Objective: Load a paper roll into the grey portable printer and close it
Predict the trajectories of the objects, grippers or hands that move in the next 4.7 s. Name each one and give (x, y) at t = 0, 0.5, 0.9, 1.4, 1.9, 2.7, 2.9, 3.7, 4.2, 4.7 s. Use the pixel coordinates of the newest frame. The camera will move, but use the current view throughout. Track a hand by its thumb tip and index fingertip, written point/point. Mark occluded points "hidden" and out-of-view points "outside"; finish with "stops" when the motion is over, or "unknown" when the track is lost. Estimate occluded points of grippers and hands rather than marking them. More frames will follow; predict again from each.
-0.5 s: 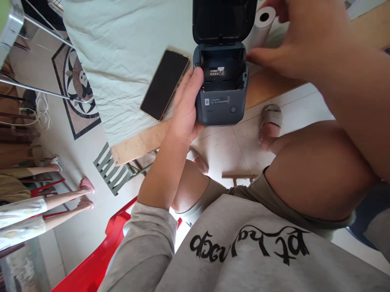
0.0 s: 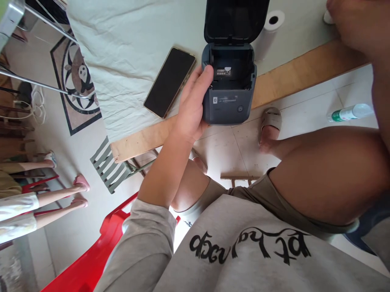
white paper roll with wide core: hidden (279, 33) (238, 51) (231, 83) (234, 86) (233, 103) (235, 106) (221, 98) (223, 100) (232, 74)
left hand: (210, 66)/(225, 69) (214, 64)/(229, 64) (211, 64)/(229, 62) (212, 69)/(212, 49) (230, 88)/(218, 43) (221, 69)/(228, 67) (207, 64)/(231, 58) (193, 66)/(219, 68) (197, 62)/(226, 67) (211, 67)/(231, 70)

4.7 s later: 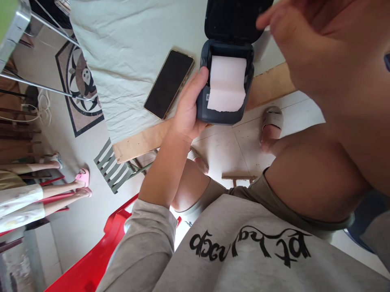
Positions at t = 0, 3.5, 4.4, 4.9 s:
white paper roll with narrow core: (262, 45) (264, 24) (227, 68) (223, 81)
white paper roll with wide core: (228, 75) hidden hidden (322, 17)
left hand: (206, 69)/(227, 71) (207, 64)/(226, 64) (208, 68)/(220, 70) (208, 70)/(216, 74)
right hand: (279, 20)/(267, 11) (264, 47)/outside (257, 67)/(251, 46) (230, 110)/(229, 95)

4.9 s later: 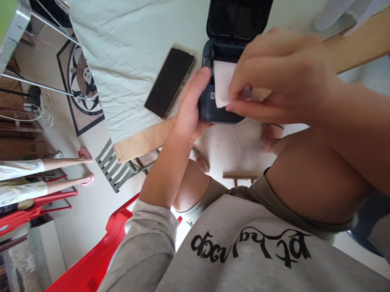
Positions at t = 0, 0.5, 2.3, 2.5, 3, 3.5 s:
white paper roll with narrow core: (225, 79) (230, 83) (228, 108) (230, 106) (228, 101) (222, 101)
left hand: (210, 67)/(218, 72) (223, 79)/(220, 65) (198, 70)/(208, 64) (198, 63)/(217, 56) (198, 69)/(219, 64) (194, 67)/(224, 68)

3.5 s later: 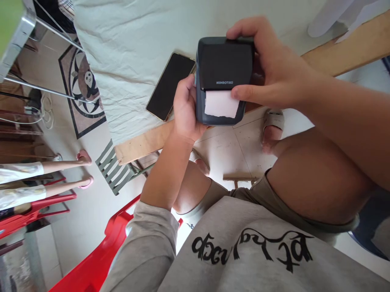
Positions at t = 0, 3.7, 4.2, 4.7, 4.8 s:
white paper roll with narrow core: (222, 103) (265, 56) stops
white paper roll with wide core: (326, 18) hidden (240, 44) (231, 60) (235, 56)
left hand: (195, 71)/(224, 72) (205, 68)/(224, 69) (207, 72)/(222, 70) stops

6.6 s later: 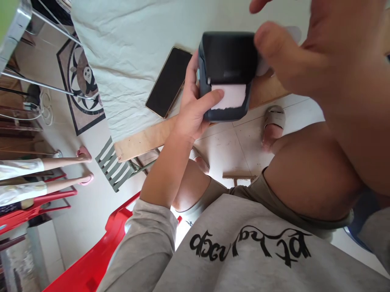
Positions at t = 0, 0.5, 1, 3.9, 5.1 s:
white paper roll with wide core: (229, 95) (229, 96) (226, 97) (331, 16) (331, 16)
left hand: (226, 85)/(203, 41) (220, 68)/(220, 52) (197, 65)/(224, 62) (209, 63)/(227, 54) (207, 63)/(217, 59)
right hand: (263, 40)/(251, 4) (232, 81)/(236, 15) (238, 82)/(234, 35) (297, 38)/outside unknown

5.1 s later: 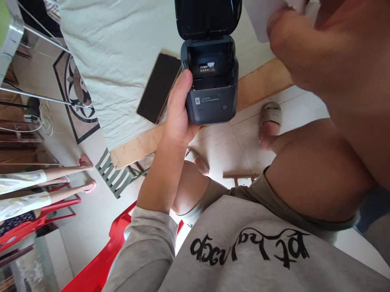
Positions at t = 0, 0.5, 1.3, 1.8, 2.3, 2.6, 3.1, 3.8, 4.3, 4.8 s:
grey portable printer: (210, 77) (211, 78) (212, 79) (214, 80) (210, 81) (210, 81) (211, 82) (214, 78) (220, 84) (210, 75)
white paper roll with narrow core: hidden (218, 46) (215, 86) (217, 103) (213, 104) (214, 102) (210, 105) (217, 77) (222, 86) (272, 27)

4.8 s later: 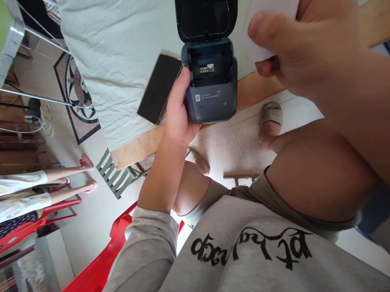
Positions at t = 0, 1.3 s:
white paper roll with narrow core: (271, 28) (248, 52)

